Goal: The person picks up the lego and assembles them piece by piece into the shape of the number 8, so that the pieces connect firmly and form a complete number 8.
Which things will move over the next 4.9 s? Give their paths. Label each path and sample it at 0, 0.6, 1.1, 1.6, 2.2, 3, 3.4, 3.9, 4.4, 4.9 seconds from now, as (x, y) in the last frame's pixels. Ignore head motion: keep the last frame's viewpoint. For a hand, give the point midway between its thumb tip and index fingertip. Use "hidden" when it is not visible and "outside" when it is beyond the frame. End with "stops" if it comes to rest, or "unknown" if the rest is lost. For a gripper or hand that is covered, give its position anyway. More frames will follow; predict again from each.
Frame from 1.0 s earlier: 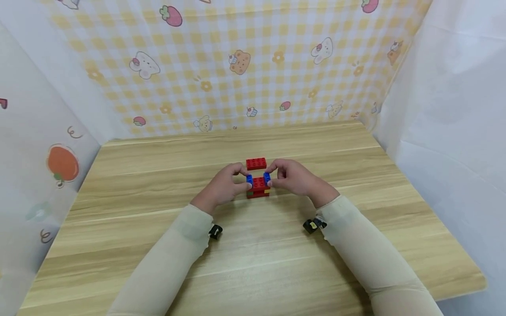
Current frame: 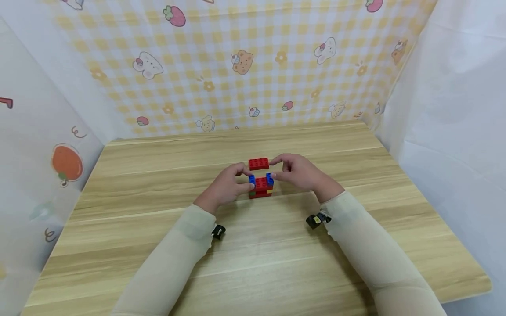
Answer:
red 2x4 lego brick: (259, 163) (259, 163) (259, 163) (258, 164) (259, 164) (259, 162) (262, 160) (262, 164) (262, 171) (262, 175)
right hand: (268, 170) (265, 158) (262, 160) (261, 163) (262, 163) (263, 162) (266, 160) (267, 164) (267, 172) (267, 175)

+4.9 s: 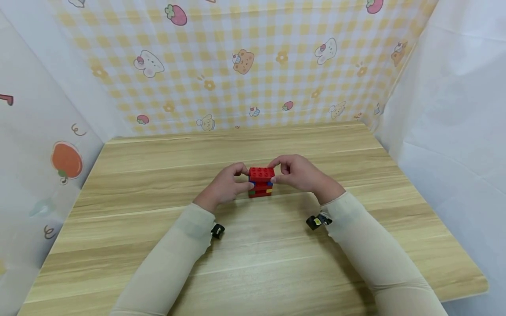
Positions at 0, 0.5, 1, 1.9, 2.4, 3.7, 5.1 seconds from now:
right hand: (267, 175) (266, 175) (265, 175) (265, 176) (265, 171) (263, 170) (264, 186)

